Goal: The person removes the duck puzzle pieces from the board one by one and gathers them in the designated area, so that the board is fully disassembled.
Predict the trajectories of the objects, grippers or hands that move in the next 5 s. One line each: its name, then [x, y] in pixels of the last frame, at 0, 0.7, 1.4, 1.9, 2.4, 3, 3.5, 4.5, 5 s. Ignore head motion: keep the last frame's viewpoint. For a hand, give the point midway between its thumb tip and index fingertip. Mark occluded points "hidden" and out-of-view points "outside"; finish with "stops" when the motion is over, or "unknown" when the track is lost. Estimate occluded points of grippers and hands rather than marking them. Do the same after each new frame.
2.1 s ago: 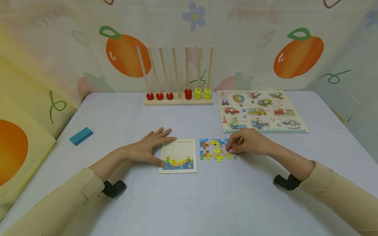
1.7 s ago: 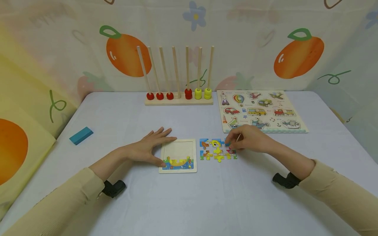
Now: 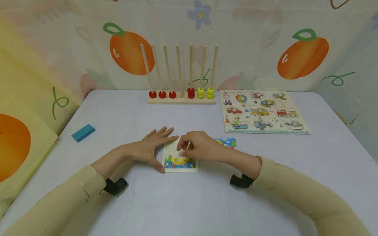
blue corner puzzle piece with green plant: [169, 163] [169, 163] [169, 163] [169, 163] [169, 163] [169, 163] [169, 162] [176, 156] [192, 151]
right hand: [177, 153] [168, 160] [168, 162] [168, 162] [168, 161] [168, 161] [167, 158] [174, 149] [189, 145]

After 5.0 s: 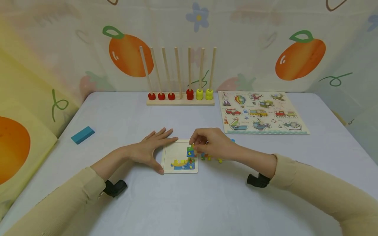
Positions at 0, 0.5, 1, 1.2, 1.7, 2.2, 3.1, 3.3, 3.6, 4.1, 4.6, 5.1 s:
blue corner puzzle piece with green plant: [191, 152] [203, 156] [207, 162] [207, 165] [207, 169] stops
right hand: [188, 146] [200, 150] [205, 157] [205, 159] [204, 163] [204, 164] [204, 162] [202, 161] [197, 161] [184, 161] [178, 164] [175, 166]

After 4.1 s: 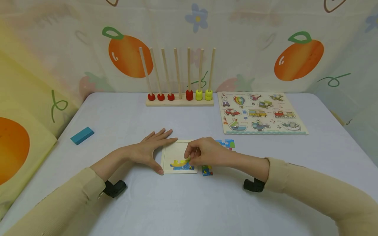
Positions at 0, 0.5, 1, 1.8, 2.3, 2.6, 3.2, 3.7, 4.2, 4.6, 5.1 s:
yellow duck belly puzzle piece: [178, 165] [178, 165] [178, 165] [178, 165] [178, 165] [178, 164] [178, 164] [180, 160] [191, 157] [204, 157] [218, 164]
right hand: [184, 162] [177, 164] [175, 166] [175, 166] [175, 165] [175, 165] [175, 160] [176, 154] [187, 153] [200, 153] [213, 159]

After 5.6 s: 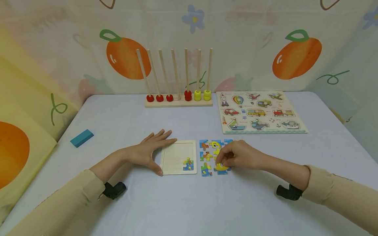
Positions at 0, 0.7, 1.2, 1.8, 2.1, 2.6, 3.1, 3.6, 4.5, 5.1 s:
right hand: [217, 164] [217, 165] [216, 165] [207, 163] [200, 163] [189, 162] [184, 163] [184, 165] stops

